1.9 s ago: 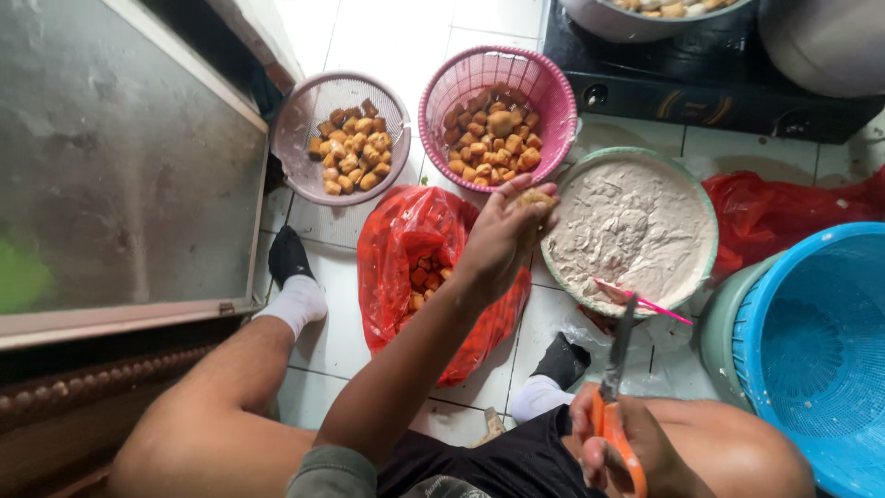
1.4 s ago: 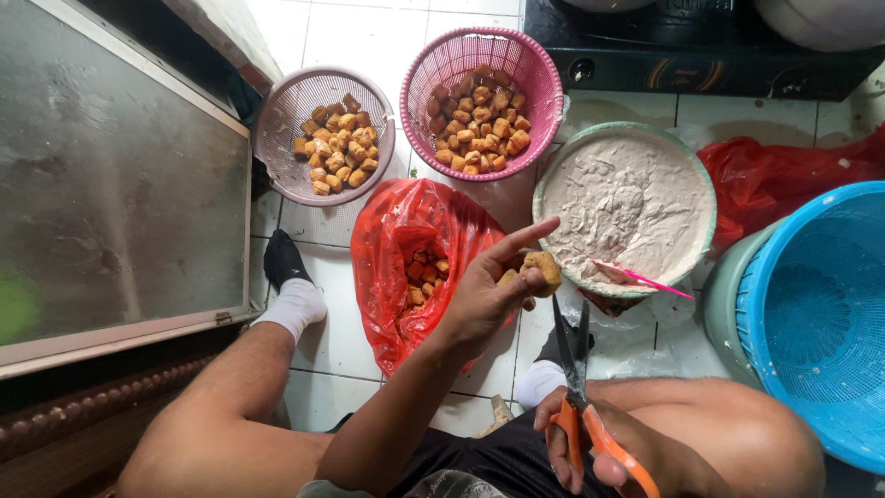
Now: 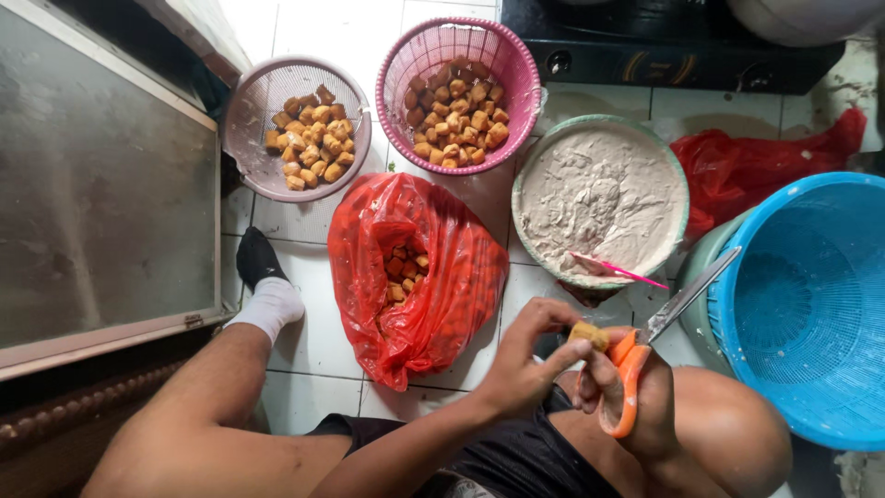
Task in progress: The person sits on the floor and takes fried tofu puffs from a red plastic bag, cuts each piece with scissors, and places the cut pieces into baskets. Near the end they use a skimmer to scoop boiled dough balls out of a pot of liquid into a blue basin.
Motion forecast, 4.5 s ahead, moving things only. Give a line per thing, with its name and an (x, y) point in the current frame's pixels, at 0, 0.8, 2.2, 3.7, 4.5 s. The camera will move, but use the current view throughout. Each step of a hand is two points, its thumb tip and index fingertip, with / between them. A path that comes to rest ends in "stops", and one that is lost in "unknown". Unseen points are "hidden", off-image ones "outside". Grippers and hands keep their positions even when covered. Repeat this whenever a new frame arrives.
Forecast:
orange-handled scissors: (644, 339) (572, 389) (620, 354) (561, 416) (580, 418)
fried tofu puff: (589, 336) (563, 308) hidden hidden hidden
fried tofu puff: hidden hidden hidden (501, 348) (532, 331)
left hand: (576, 341)/(575, 315) (556, 317)/(560, 308) (422, 332)/(420, 331) (490, 308)/(548, 312) (526, 335)/(531, 337)
right hand: (595, 358)/(589, 344) (584, 434)/(557, 412) (610, 401)/(597, 384) (620, 485)/(522, 434) (589, 482)/(559, 454)

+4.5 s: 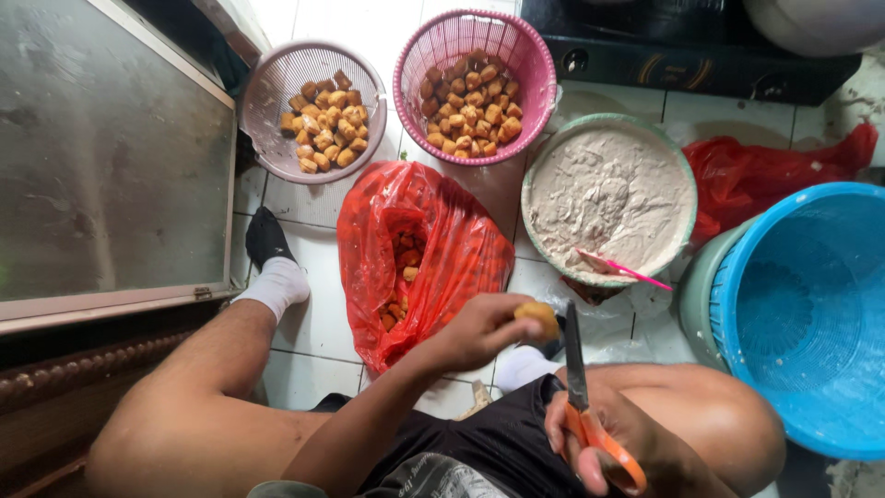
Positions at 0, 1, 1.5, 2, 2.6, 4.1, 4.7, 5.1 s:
orange-handled scissors: (579, 405) (571, 399) (619, 353) (628, 342) (620, 330) (577, 364) (675, 334) (592, 349)
fried tofu puff: (536, 320) (549, 284) (522, 165) hidden hidden hidden hidden hidden
fried tofu puff: hidden hidden hidden hidden hidden (545, 296) (617, 330) (552, 264)
fried tofu puff: hidden hidden hidden hidden hidden (520, 322) (581, 326) (513, 273)
left hand: (530, 322)/(535, 326) (544, 293)/(555, 235) (505, 176)/(491, 146) (415, 295)/(405, 278) (426, 315)/(420, 319) (541, 292)/(560, 278) (616, 354)/(611, 312) (540, 260)/(551, 267)
right hand: (585, 465)/(556, 440) (610, 459)/(534, 426) (612, 429)/(579, 395) (604, 384)/(587, 367) (593, 368)/(582, 355) (575, 417)/(554, 398) (616, 348)/(626, 325) (592, 407)/(551, 351)

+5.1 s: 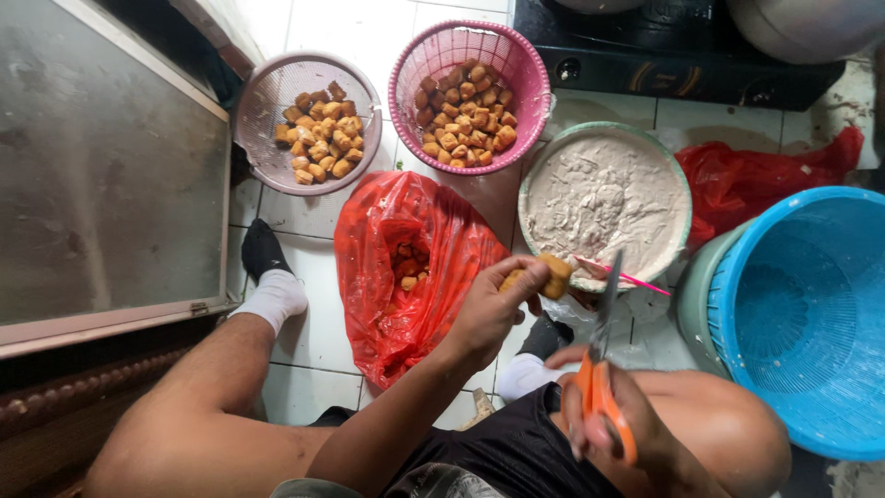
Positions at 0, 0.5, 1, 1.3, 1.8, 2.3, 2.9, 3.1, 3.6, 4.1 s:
orange-handled scissors: (596, 360) (576, 401) (571, 385) (570, 368) (587, 332) (544, 403) (561, 407) (560, 401) (556, 384) (565, 372)
fried tofu puff: (553, 274) (552, 276) (567, 334) (565, 315) (364, 123) hidden hidden hidden hidden hidden
fried tofu puff: (514, 284) (507, 295) (533, 343) (526, 326) (400, 190) (494, 274) (528, 316) (543, 339) (532, 334) (385, 196)
left hand: (541, 271)/(552, 277) (533, 287)/(545, 283) (574, 358)/(568, 331) (529, 325)/(550, 314) (397, 182)/(397, 159) (483, 281)/(491, 241) (519, 324)/(529, 299) (541, 346)/(548, 326) (518, 347)/(531, 308) (368, 196)/(384, 193)
right hand: (599, 420)/(554, 362) (642, 478)/(529, 425) (547, 424)/(540, 401) (565, 418)/(541, 398) (573, 364)/(558, 358) (604, 462)/(504, 429) (617, 468)/(522, 434) (586, 464)/(538, 435) (544, 437)/(537, 420) (557, 417)/(539, 402)

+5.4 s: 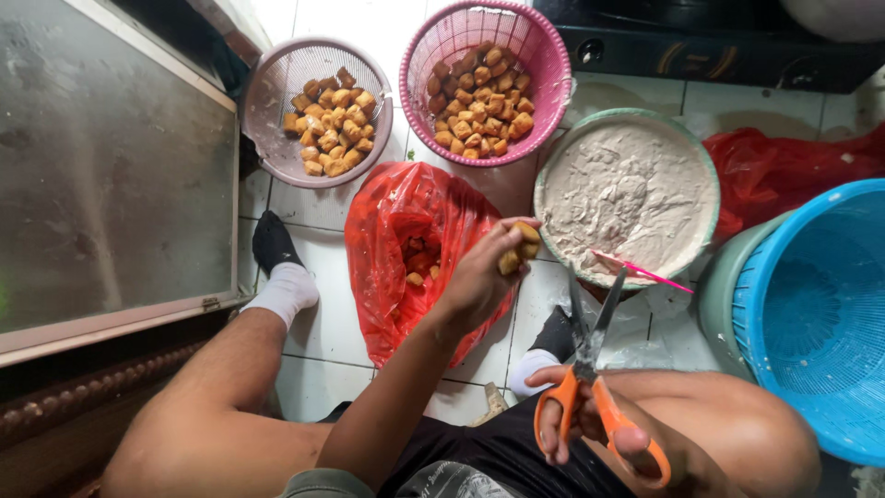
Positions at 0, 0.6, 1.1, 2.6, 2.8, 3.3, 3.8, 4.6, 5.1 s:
orange-handled scissors: (584, 372) (593, 411) (586, 401) (621, 377) (642, 378) (619, 366) (573, 385) (567, 409) (566, 401)
fried tofu puff: (527, 239) (552, 303) (563, 331) hidden hidden hidden hidden hidden hidden
fried tofu puff: (509, 260) (512, 304) (521, 327) (499, 144) hidden hidden hidden hidden hidden
fried tofu puff: hidden hidden hidden hidden hidden hidden (511, 237) (548, 341) (517, 300)
left hand: (515, 236)/(532, 228) (548, 312)/(555, 287) (548, 332)/(546, 312) (494, 167)/(471, 136) (449, 218)/(449, 217) (427, 305)/(424, 289) (505, 254)/(507, 236) (532, 334)/(559, 332) (496, 302)/(525, 294)
right hand: (643, 438)/(536, 387) (674, 467)/(538, 426) (641, 475)/(541, 420) (631, 402)/(582, 399) (639, 448)/(598, 394) (614, 432)/(582, 387) (612, 455)/(534, 407) (621, 490)/(535, 426) (593, 480)/(541, 426)

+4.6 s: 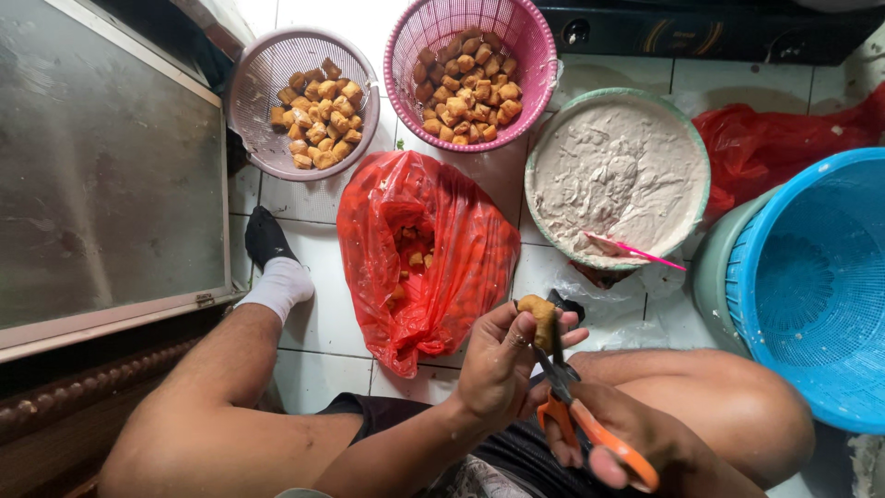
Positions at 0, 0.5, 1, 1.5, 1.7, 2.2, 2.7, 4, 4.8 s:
orange-handled scissors: (560, 387) (559, 379) (600, 367) (582, 372) (576, 371) (572, 354) (575, 386) (609, 337) (582, 370)
fried tofu puff: (538, 321) (507, 282) hidden hidden hidden hidden hidden hidden hidden
fried tofu puff: hidden hidden hidden hidden hidden (458, 221) (539, 275) hidden hidden
left hand: (522, 314)/(549, 312) (487, 285)/(515, 276) (414, 152)/(404, 143) (451, 287)/(437, 265) (424, 287)/(415, 272) (446, 218)/(466, 220) (537, 293)/(547, 273) (442, 277)/(427, 257) (474, 225)/(490, 205)
right hand: (612, 462)/(529, 406) (586, 454)/(535, 406) (615, 440)/(559, 392) (589, 440)/(546, 396) (586, 440)/(543, 395) (595, 420)/(535, 384) (638, 455)/(532, 413) (591, 376)/(576, 367) (638, 445)/(544, 403)

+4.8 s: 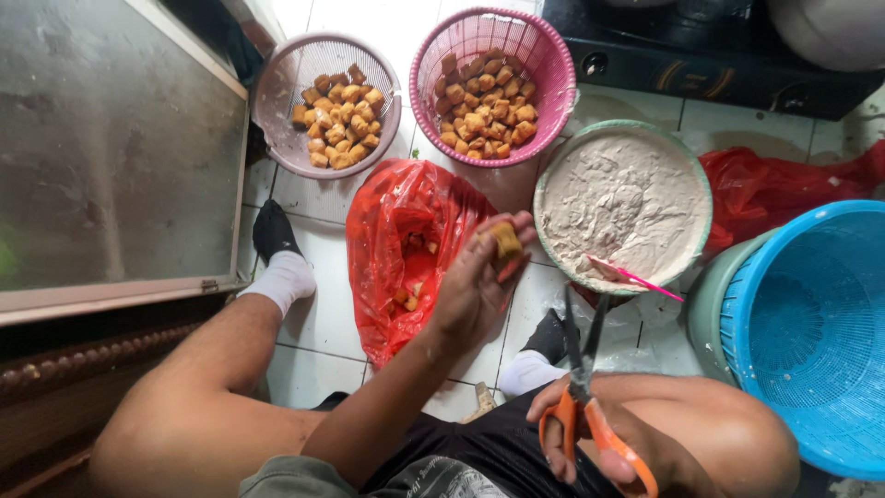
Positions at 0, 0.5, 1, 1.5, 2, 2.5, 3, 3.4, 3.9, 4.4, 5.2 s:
orange-handled scissors: (579, 389) (575, 401) (567, 379) (571, 356) (579, 373) (573, 381) (565, 372) (574, 401) (572, 390) (592, 375) (595, 365)
fried tofu puff: (505, 241) (562, 327) (560, 328) (527, 282) hidden hidden hidden hidden hidden hidden hidden
fried tofu puff: hidden hidden hidden hidden hidden hidden (425, 271) (524, 263) (547, 313) hidden hidden
fried tofu puff: hidden hidden hidden hidden hidden hidden (430, 293) (506, 306) (515, 330) (534, 209) (565, 281)
left hand: (486, 239)/(502, 221) (558, 330)/(576, 294) (562, 334)/(567, 300) (507, 281)/(507, 281) (393, 212)/(399, 210) (421, 319)/(411, 311) (437, 267)/(438, 265) (519, 269)/(540, 249) (545, 321)/(551, 306) (531, 201)/(543, 185) (555, 275)/(564, 264)
right hand: (630, 466)/(539, 419) (603, 468)/(544, 432) (544, 426)/(545, 406) (551, 396)/(546, 382) (559, 411)/(550, 391) (550, 421)/(545, 399) (546, 413)/(542, 393) (632, 473)/(532, 434) (583, 447)/(546, 421) (595, 437)/(558, 409) (595, 422)/(559, 398)

